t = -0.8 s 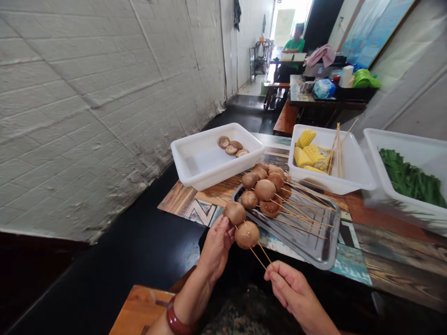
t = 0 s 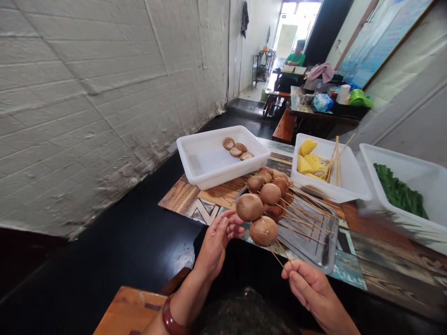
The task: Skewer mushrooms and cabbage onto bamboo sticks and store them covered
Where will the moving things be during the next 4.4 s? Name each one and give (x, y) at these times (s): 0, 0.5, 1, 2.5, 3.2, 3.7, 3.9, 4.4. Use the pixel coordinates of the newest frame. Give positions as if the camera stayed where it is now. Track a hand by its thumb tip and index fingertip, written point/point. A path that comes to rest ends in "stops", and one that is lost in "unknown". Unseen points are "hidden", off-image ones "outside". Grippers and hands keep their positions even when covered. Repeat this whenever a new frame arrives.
double bamboo skewer with two mushrooms: (259, 223) (244, 235) (249, 241) (251, 246) (241, 232) (272, 215) (265, 215) (259, 208)
left hand: (230, 217)/(235, 213) (235, 216)/(238, 210) (241, 222)/(244, 217) (252, 224)/(250, 222) (242, 210)/(242, 206) (234, 205)/(233, 201) (228, 199)/(228, 196) (230, 200)/(227, 195)
right hand: (289, 268)/(282, 279) (268, 272)/(259, 275) (270, 270)/(263, 285) (275, 275)/(269, 286) (275, 274)/(267, 274) (313, 258)/(306, 262) (302, 249)/(299, 257) (290, 240)/(285, 230)

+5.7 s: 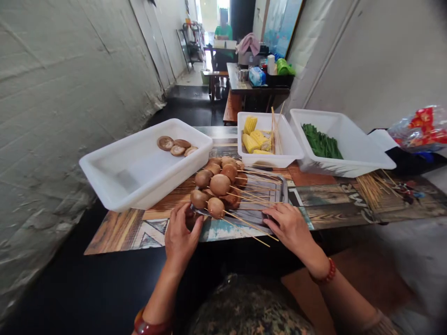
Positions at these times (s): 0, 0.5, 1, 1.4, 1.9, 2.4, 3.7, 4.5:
double bamboo skewer with two mushrooms: (212, 206) (212, 206) (212, 206) (212, 206) (212, 206) (212, 206) (212, 206) (209, 226)
bare bamboo sticks: hidden hidden hidden (384, 187) (373, 203) (358, 197) (334, 223) (172, 213)
right hand: (267, 219)/(265, 215) (295, 206)/(291, 207) (375, 193)/(368, 193) (386, 202)/(380, 205) (367, 216)/(363, 223) (385, 228)/(373, 233) (335, 249)/(326, 245) (240, 232)/(238, 237)

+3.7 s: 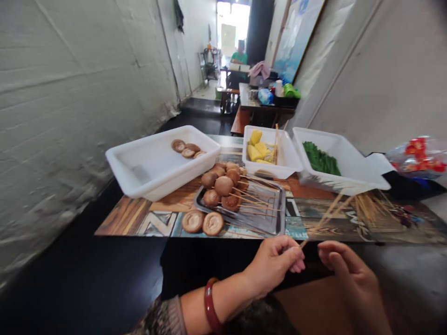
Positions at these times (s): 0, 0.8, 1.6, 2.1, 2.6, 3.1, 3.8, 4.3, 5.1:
double bamboo skewer with two mushrooms: (207, 223) (205, 224) (212, 205) (217, 204) (223, 208) (223, 206) (222, 209) (221, 211) (218, 208)
bare bamboo sticks: (321, 223) (180, 204) (204, 193) (231, 185) (239, 190) (237, 189) (238, 192) (244, 192) (231, 183)
left hand: (309, 250)/(304, 263) (183, 241)/(189, 247) (199, 211)/(205, 212) (211, 206)/(215, 206) (214, 206)/(219, 206) (215, 206)/(219, 203) (213, 208)/(218, 206) (211, 208)/(217, 207) (204, 211)/(211, 208)
right hand: (323, 253)/(317, 250) (237, 231)/(235, 235) (242, 211)/(239, 213) (249, 200)/(242, 192) (256, 199)/(245, 194) (255, 221)/(249, 203) (253, 180)/(245, 169) (249, 184)/(243, 177) (261, 210)/(251, 205)

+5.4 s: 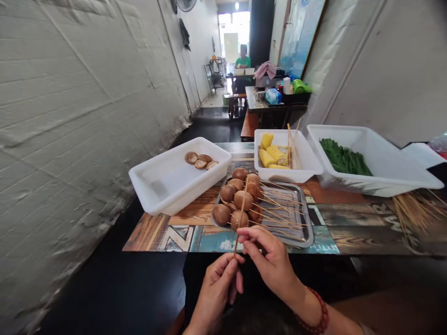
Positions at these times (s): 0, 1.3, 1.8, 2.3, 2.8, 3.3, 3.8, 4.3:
bare bamboo sticks: (240, 221) (264, 237) (265, 238) (264, 241) (324, 211) (300, 186) (291, 186) (318, 182)
left hand: (240, 258)/(245, 263) (268, 292)/(268, 303) (266, 294)/(267, 298) (266, 295)/(266, 305) (256, 275)/(260, 280) (253, 270)/(256, 274) (261, 258)/(262, 264) (218, 218)/(221, 217)
right hand: (245, 242)/(237, 233) (264, 229)/(259, 236) (265, 232)/(260, 231) (265, 234)/(261, 241) (319, 206)/(313, 206) (303, 189)/(298, 189) (299, 187)/(294, 188) (321, 196)/(316, 191)

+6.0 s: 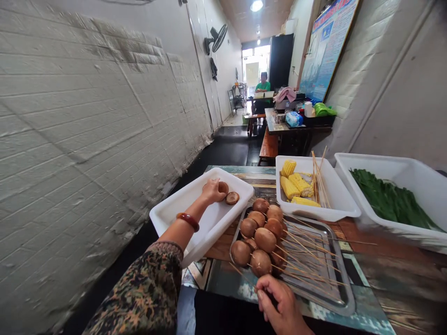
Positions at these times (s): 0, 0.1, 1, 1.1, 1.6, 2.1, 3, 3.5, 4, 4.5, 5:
bare bamboo sticks: (251, 283) (251, 281) outside outside outside outside outside outside outside outside outside
large brown mushroom: hidden (222, 188) (244, 303) (244, 306) (241, 297) (239, 299) (237, 301) (240, 307) (245, 310) (245, 317) (251, 334)
right hand: (258, 291)/(256, 297) (259, 291)/(257, 297) outside/(281, 333) outside outside/(270, 323) outside/(262, 329) outside/(260, 324) outside/(259, 325) outside/(259, 325) outside outside

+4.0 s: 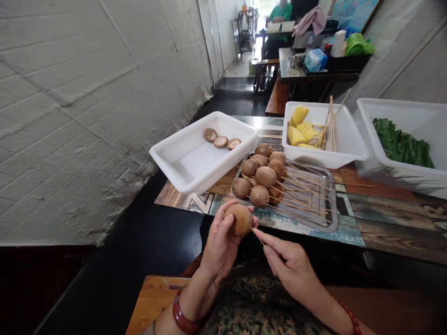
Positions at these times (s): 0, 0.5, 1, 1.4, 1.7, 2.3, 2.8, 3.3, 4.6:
bare bamboo sticks: (260, 239) (260, 241) (261, 247) (260, 253) (263, 256) (262, 250) (259, 252) (262, 252) (259, 255)
large brown mushroom: (239, 221) (239, 224) (244, 234) (242, 240) (243, 243) (242, 237) (240, 238) (239, 240) (231, 240)
left hand: (235, 213)/(237, 204) (238, 215)/(240, 208) (243, 224)/(248, 218) (244, 232)/(247, 223) (243, 235)/(248, 225) (241, 229)/(243, 220) (238, 227)/(243, 220) (237, 231)/(242, 222) (231, 232)/(236, 223)
right hand: (266, 246)/(251, 232) (268, 250)/(260, 256) (264, 251)/(259, 261) (260, 253)/(258, 267) (265, 259)/(256, 266) (265, 254)/(258, 251) (264, 257)/(251, 253) (263, 257)/(254, 258) (264, 266)/(259, 278)

